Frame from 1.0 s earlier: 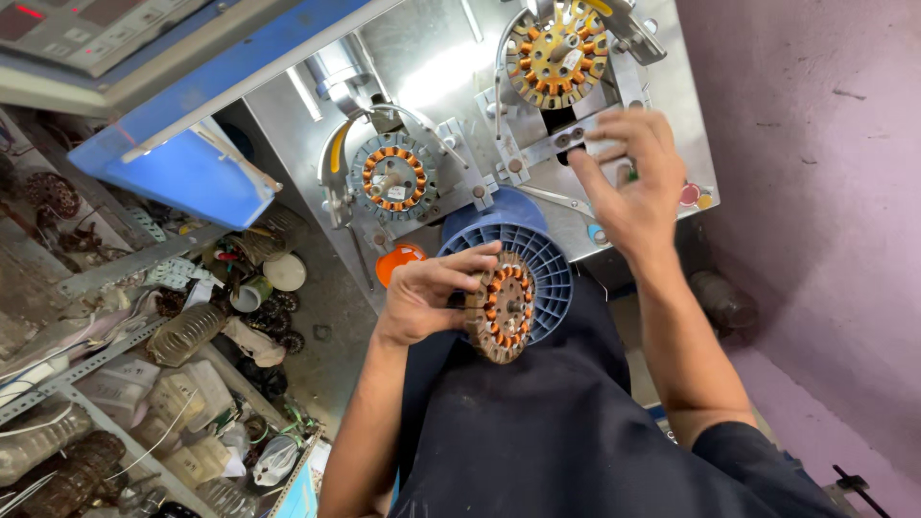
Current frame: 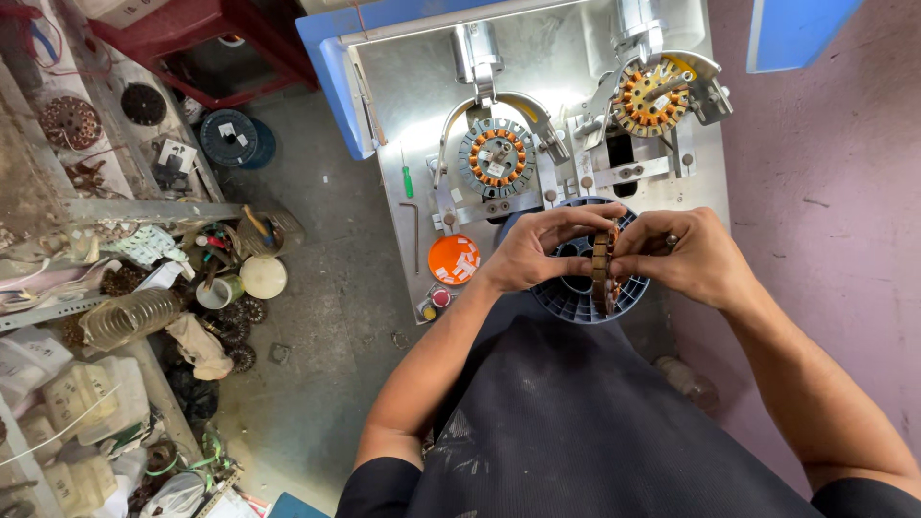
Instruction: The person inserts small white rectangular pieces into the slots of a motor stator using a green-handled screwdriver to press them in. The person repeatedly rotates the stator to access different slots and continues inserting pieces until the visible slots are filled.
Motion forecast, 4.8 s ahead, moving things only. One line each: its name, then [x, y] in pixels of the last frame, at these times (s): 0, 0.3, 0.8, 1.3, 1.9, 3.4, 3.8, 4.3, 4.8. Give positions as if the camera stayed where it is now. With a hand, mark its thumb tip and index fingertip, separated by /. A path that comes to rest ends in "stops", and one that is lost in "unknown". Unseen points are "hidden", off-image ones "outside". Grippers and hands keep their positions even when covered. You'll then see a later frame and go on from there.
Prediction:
green-handled screwdriver: [671, 240] [675, 246] [684, 255] [725, 308] [647, 334] [650, 255] [680, 287] [710, 300] [715, 311]
left hand: [591, 272]/[610, 226] [595, 267]/[614, 226] [595, 308]/[615, 226] [617, 327]/[610, 227] [596, 288]/[609, 251] [591, 283]/[604, 250] [516, 235]/[512, 222] [459, 274]/[451, 265] [458, 268]/[452, 266]
right hand: [617, 266]/[619, 257] [618, 263]/[622, 255] [651, 265]/[668, 232] [708, 304]/[761, 294] [631, 316]/[672, 339] [629, 267]/[657, 250] [639, 277]/[677, 275] [686, 298]/[718, 280] [687, 299]/[731, 300]

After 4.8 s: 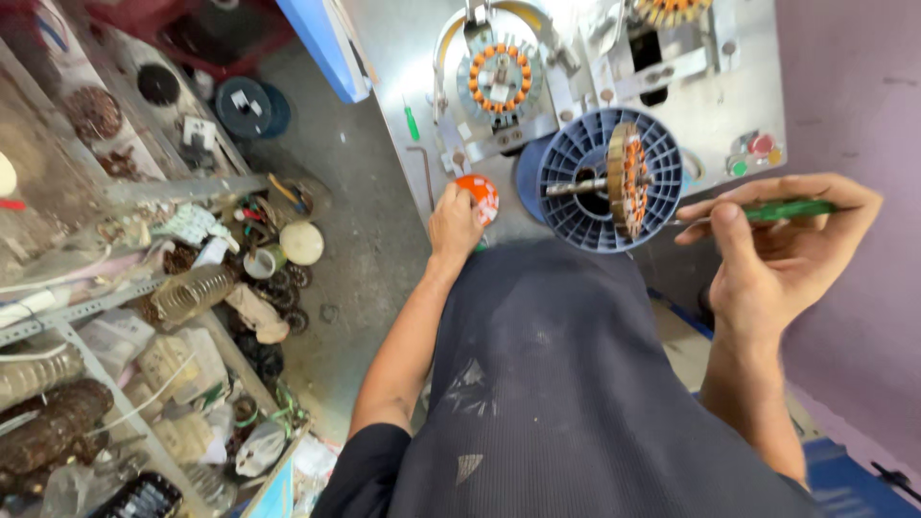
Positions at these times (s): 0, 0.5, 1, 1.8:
green-handled screwdriver: [766, 213] hidden hidden [716, 226]
small white rectangular piece: hidden [570, 229] [608, 220] [656, 198]
left hand: [478, 207]/[471, 205] [552, 223]/[554, 216] [597, 228]/[596, 220] [597, 198]/[600, 162]
right hand: [730, 203]/[787, 197] [614, 244]/[590, 231] [620, 227]/[620, 218] [665, 199]/[673, 199]

